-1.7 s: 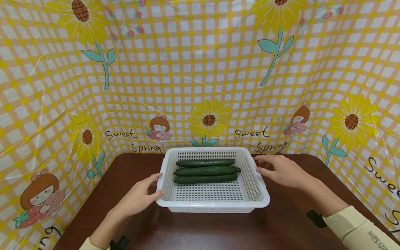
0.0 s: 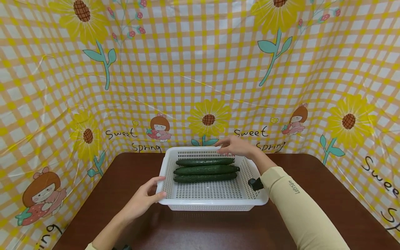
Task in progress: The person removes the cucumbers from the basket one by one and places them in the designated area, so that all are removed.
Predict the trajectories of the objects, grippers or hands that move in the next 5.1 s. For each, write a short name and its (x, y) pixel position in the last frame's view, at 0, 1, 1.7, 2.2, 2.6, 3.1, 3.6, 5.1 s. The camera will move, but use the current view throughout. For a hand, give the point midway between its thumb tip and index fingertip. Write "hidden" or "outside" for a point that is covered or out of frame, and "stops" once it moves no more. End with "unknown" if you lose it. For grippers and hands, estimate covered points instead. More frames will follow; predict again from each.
right hand: (226, 148) (222, 154) (225, 159) (225, 163) stops

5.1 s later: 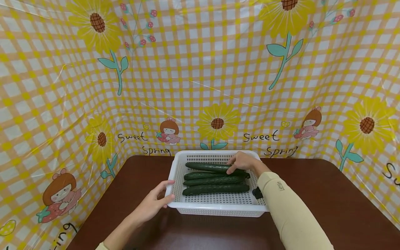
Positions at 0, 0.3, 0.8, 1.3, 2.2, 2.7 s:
dark green cucumber: (217, 168) (217, 168) (217, 164) (217, 161) (230, 153) (245, 148)
right hand: (236, 168) (236, 168) (237, 164) (238, 160) (250, 153) (265, 149)

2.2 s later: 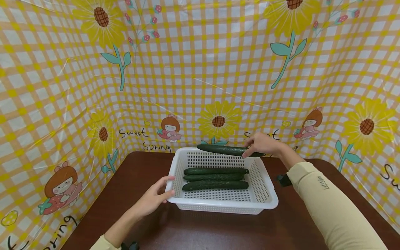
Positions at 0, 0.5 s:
dark green cucumber: (231, 151) (245, 147)
right hand: (251, 151) (266, 148)

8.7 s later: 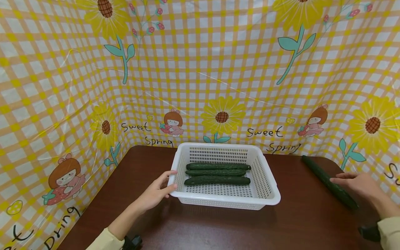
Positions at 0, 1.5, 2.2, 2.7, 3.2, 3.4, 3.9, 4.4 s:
right hand: (341, 174) (287, 147) (265, 148) (251, 151) (243, 154) (240, 156) (237, 162) (239, 166)

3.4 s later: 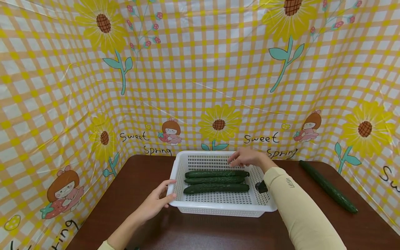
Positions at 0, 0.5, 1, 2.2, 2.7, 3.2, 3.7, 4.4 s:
dark green cucumber: (217, 174) (217, 174) (217, 174) (217, 176) (218, 176) (218, 175) (218, 171) (222, 162)
right hand: (238, 162) (235, 168) (237, 172) (236, 176) (235, 176) (236, 176) (236, 171) (240, 162)

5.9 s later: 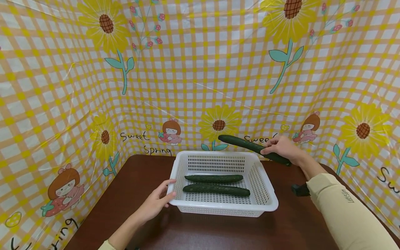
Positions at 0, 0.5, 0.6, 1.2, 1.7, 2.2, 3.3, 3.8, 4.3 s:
dark green cucumber: (256, 147) (269, 148) (272, 149) (284, 155) (292, 164) (300, 172) (311, 181) (312, 183) hidden
right hand: (275, 151) (285, 153) (287, 155) (298, 161) (306, 169) (314, 178) (323, 189) (325, 191) unknown

